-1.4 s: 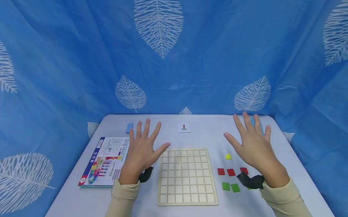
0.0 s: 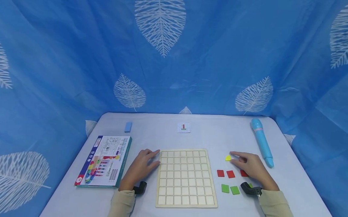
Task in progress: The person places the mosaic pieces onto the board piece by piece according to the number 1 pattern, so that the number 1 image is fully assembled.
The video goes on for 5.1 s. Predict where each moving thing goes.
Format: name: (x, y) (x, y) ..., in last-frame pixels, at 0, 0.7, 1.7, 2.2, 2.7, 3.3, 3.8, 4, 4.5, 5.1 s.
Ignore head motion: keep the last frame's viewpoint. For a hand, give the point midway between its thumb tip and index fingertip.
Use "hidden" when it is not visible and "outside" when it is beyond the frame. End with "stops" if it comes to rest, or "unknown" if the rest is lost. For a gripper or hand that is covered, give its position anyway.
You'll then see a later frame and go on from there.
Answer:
yellow mosaic tile: (228, 158) (228, 158) (228, 158) (231, 154) (217, 156) (199, 157) (186, 155) (184, 155) (178, 157) (179, 159)
right hand: (233, 158) (232, 159) (231, 159) (234, 156) (220, 157) (201, 158) (189, 156) (186, 156) (180, 159) (180, 160)

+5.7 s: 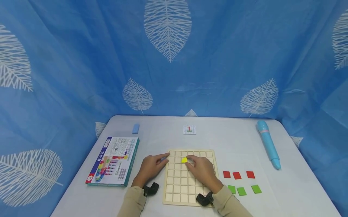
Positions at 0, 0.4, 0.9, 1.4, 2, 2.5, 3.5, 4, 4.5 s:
right hand: (186, 162) (188, 161) (199, 163) (216, 168) (230, 173) (229, 174) (228, 176) (228, 176) (225, 174)

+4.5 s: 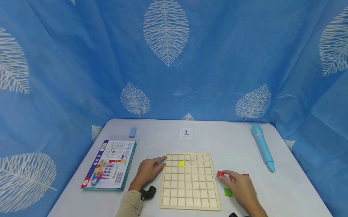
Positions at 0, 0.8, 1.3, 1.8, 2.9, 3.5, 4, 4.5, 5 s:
red square mosaic tile: (220, 174) (205, 165) (198, 163) (194, 163) (188, 162) stops
right hand: (222, 176) (206, 166) (199, 164) (195, 164) (188, 163) (188, 163) (189, 163) (191, 164) (202, 165)

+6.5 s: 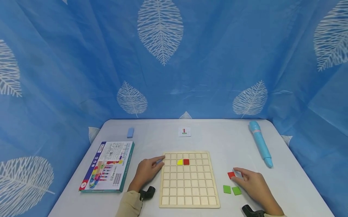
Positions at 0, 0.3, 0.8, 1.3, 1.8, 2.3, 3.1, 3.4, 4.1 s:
red square mosaic tile: (232, 175) (232, 175) (232, 175) (231, 176) (231, 175) (224, 172) (206, 169) (199, 171) (190, 169)
right hand: (235, 175) (234, 176) (233, 177) (234, 178) (233, 177) (226, 174) (208, 171) (200, 171) (191, 170)

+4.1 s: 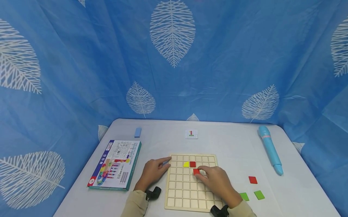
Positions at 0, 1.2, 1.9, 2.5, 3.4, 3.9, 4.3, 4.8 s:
right hand: (197, 173) (194, 172) (194, 172) (196, 169) (215, 168) (233, 172) (246, 175) (255, 181)

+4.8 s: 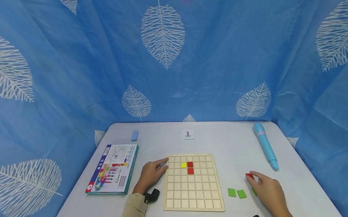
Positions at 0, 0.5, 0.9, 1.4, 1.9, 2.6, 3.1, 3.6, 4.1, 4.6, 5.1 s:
red square mosaic tile: (249, 176) (250, 177) (249, 176) (250, 175) (248, 173) (246, 171) (242, 169) (233, 166) (220, 165) (211, 167) (202, 171)
right hand: (251, 177) (254, 181) (254, 181) (255, 180) (253, 177) (251, 175) (246, 172) (237, 168) (224, 167) (214, 169) (204, 172)

